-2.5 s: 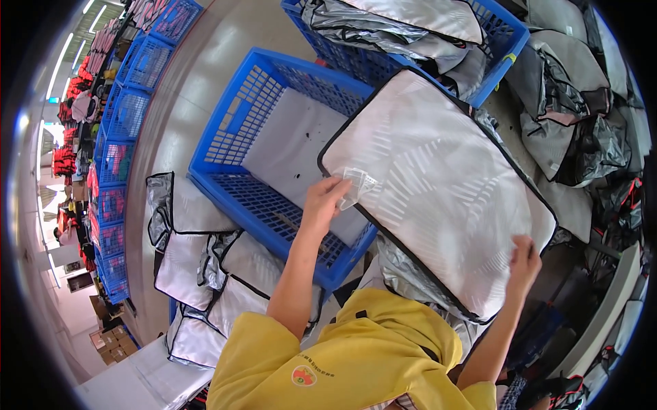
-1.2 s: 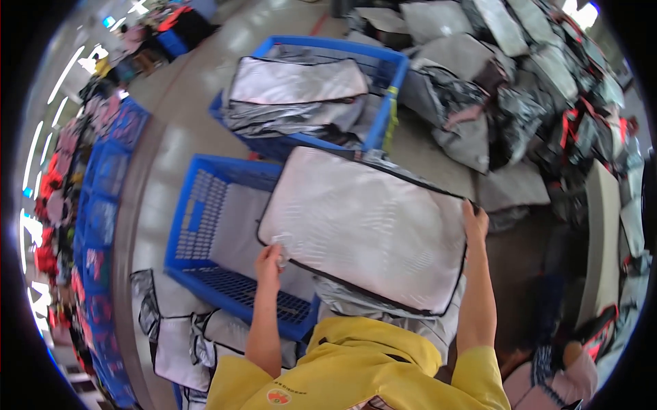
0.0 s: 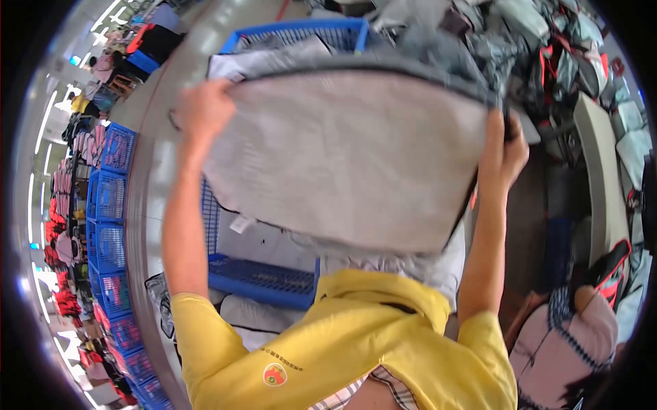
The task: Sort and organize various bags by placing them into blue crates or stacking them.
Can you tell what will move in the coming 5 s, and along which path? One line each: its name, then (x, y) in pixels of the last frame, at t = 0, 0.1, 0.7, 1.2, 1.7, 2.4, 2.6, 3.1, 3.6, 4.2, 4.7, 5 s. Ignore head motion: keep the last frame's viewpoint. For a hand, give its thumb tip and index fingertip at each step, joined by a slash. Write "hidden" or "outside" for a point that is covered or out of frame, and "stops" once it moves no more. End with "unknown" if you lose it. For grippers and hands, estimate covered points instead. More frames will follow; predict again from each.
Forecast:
gray and pink fabric bag with silver lining: (349, 154) (344, 135) (351, 157) (364, 141) (361, 155) (345, 174) (350, 171) (341, 170) (336, 168) (344, 165) (332, 166) (312, 171)
left hand: (225, 93)/(230, 86) (204, 85)/(210, 75) (270, 214)/(272, 200) (314, 198)/(322, 185) (344, 222)/(348, 221) (351, 245)/(353, 236) (355, 244)/(356, 234) (356, 249)/(357, 236) (239, 191)/(236, 190) (252, 188)/(249, 188) (280, 209)/(274, 203) (283, 211)/(276, 206)
right hand: (492, 114)/(491, 120) (493, 100)/(488, 101) (435, 214)/(440, 219) (426, 220)/(434, 226) (441, 216)/(448, 210) (440, 201)/(451, 197) (448, 201)/(462, 194) (389, 231)/(380, 216) (393, 230)/(380, 224) (401, 229)/(392, 225) (412, 211)/(411, 207) (326, 198)/(328, 184)

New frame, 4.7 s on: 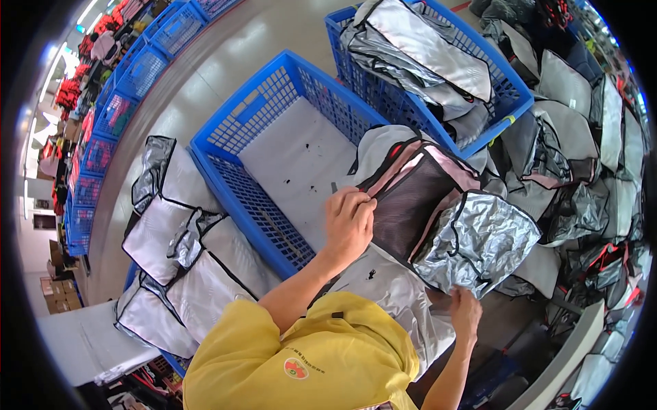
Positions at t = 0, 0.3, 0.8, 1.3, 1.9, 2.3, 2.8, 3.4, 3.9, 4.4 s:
small thread snips: hidden hidden hidden (379, 207) (394, 213) (391, 199) (393, 200) (385, 205) (383, 205) (393, 224)
left hand: (370, 209)/(374, 202) (372, 213)/(374, 207) (365, 210)/(367, 206) (361, 208)/(359, 203) (364, 209)/(370, 196) (364, 217)/(375, 203) (366, 221)/(377, 205) (363, 224)/(375, 207) (364, 223)/(374, 208) (366, 194)/(364, 189)
right hand: (455, 292)/(456, 287) (425, 244)/(434, 231) (384, 214)/(394, 209) (380, 214)/(388, 203) (388, 220)/(395, 211) (392, 209)/(399, 198) (392, 203)/(394, 198) (387, 213)/(394, 203) (387, 212)/(392, 204) (390, 228)/(395, 224)

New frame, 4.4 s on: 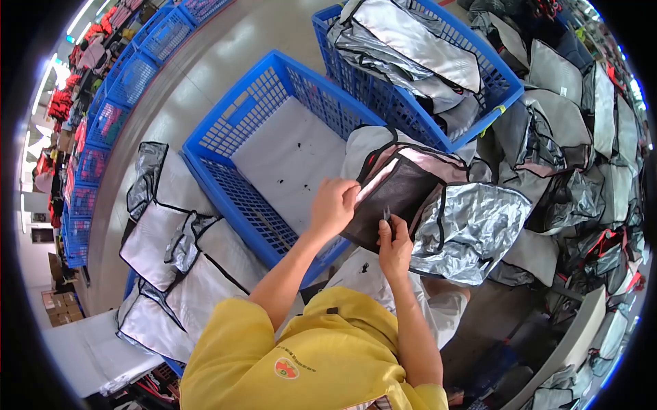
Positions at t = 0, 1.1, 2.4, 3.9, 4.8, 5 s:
gray and pink fabric bag with silver lining: (436, 205) (440, 215) (471, 223) (446, 222) (440, 243) (436, 244)
small thread snips: (387, 217) (380, 253) (455, 301) (473, 313) (448, 329) (438, 336)
left hand: (358, 189)/(356, 184) (354, 194)/(350, 191) (454, 249)/(461, 244) (406, 218)/(379, 218) (361, 226)/(346, 232) (357, 224)/(342, 230)
right hand: (384, 222)/(389, 218) (369, 255)/(380, 246) (455, 290)/(467, 296) (467, 305)/(472, 302) (441, 329)/(445, 327) (435, 338)/(437, 335)

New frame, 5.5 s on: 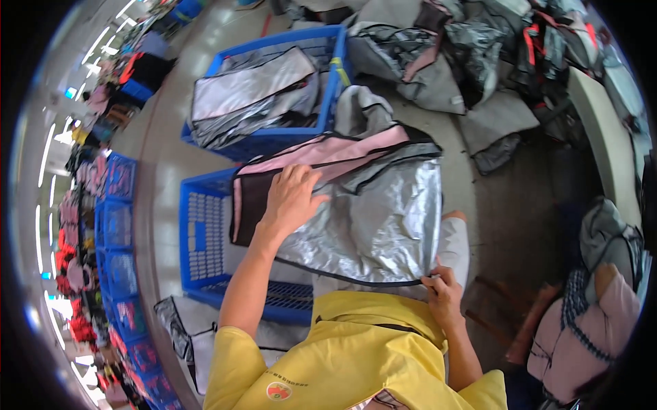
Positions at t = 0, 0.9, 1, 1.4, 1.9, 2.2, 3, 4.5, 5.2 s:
gray and pink fabric bag with silver lining: (349, 200) (359, 197) (359, 197) (351, 204) (337, 202) (344, 198) (326, 202) (343, 190) (338, 199)
small thread snips: (433, 277) (461, 187) (459, 191) (475, 218) (476, 218) (482, 217) (348, 252) (341, 260) (438, 161)
left hand: (319, 198)/(313, 181) (325, 259)/(320, 258) (330, 267)/(325, 265) (342, 280)/(350, 272) (361, 285)/(370, 267) (369, 284)/(374, 267) (336, 273)/(337, 269) (341, 193)/(332, 178) (344, 253)/(348, 242)
right hand: (429, 286)/(425, 279) (450, 182)/(449, 187) (446, 186)/(444, 192) (460, 214)/(462, 216) (465, 216)/(470, 223) (470, 214)/(475, 220) (337, 259)/(339, 245) (338, 266)/(337, 255) (421, 167)/(436, 158)

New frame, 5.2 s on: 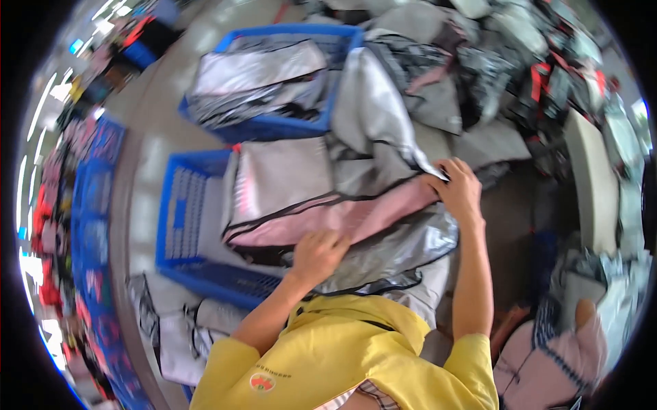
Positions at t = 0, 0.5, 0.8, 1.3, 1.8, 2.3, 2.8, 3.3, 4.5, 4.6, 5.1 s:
gray and pink fabric bag with silver lining: (344, 195) (344, 199) (344, 195) (352, 187) (364, 193) (356, 204) (358, 196) (351, 201) (339, 198) (348, 199) (344, 204)
small thread snips: (445, 174) hidden hidden hidden hidden hidden hidden hidden (433, 189) (462, 202) (452, 255)
left hand: (341, 250)/(347, 239) (359, 262)/(361, 252) (329, 244)/(337, 231) (353, 204)/(353, 201) (372, 226)/(366, 216) (358, 201)/(368, 194) (333, 145)/(359, 140) (307, 190)/(321, 192) (326, 265)/(323, 267) (321, 264)/(319, 265) (363, 241)/(361, 251)
right hand: (429, 177)/(442, 171) (446, 217)/(457, 218) (437, 232)/(446, 234) (421, 239)/(434, 241) (413, 249)/(428, 240) (401, 267)/(400, 258) (406, 264)/(413, 262) (418, 261)/(419, 255) (419, 183)/(424, 187) (446, 193)/(446, 202) (440, 250)/(444, 253)

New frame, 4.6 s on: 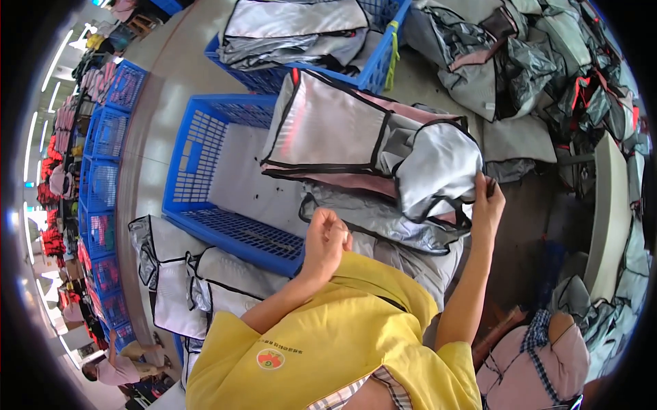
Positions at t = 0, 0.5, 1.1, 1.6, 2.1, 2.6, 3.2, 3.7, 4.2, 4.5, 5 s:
gray and pink fabric bag with silver lining: (378, 162) (373, 166) (374, 168) (373, 169) (370, 158) (363, 159) (368, 165) (384, 150) (383, 154) (392, 157) (393, 167)
small thread snips: (491, 188) (471, 239) (465, 242) (465, 240) hidden hidden hidden hidden hidden hidden hidden
left hand: (341, 224)/(339, 225) (388, 208)/(384, 217) (352, 215)/(354, 215) (343, 175)/(351, 186) (423, 227)/(419, 227) (428, 173)/(414, 187) (380, 154)/(372, 142) (347, 149)/(348, 158) (336, 152)/(339, 161) (350, 137)/(345, 136) (345, 133)/(345, 140)
right hand: (478, 175)/(476, 185) (461, 232)/(464, 236) (452, 236)/(457, 237) (454, 234)/(458, 237) (434, 238)/(433, 212) (445, 205)/(449, 194) (449, 210)/(454, 198) (470, 164)/(467, 176) (458, 204)/(456, 200) (428, 240)/(434, 233) (420, 259)/(427, 246)

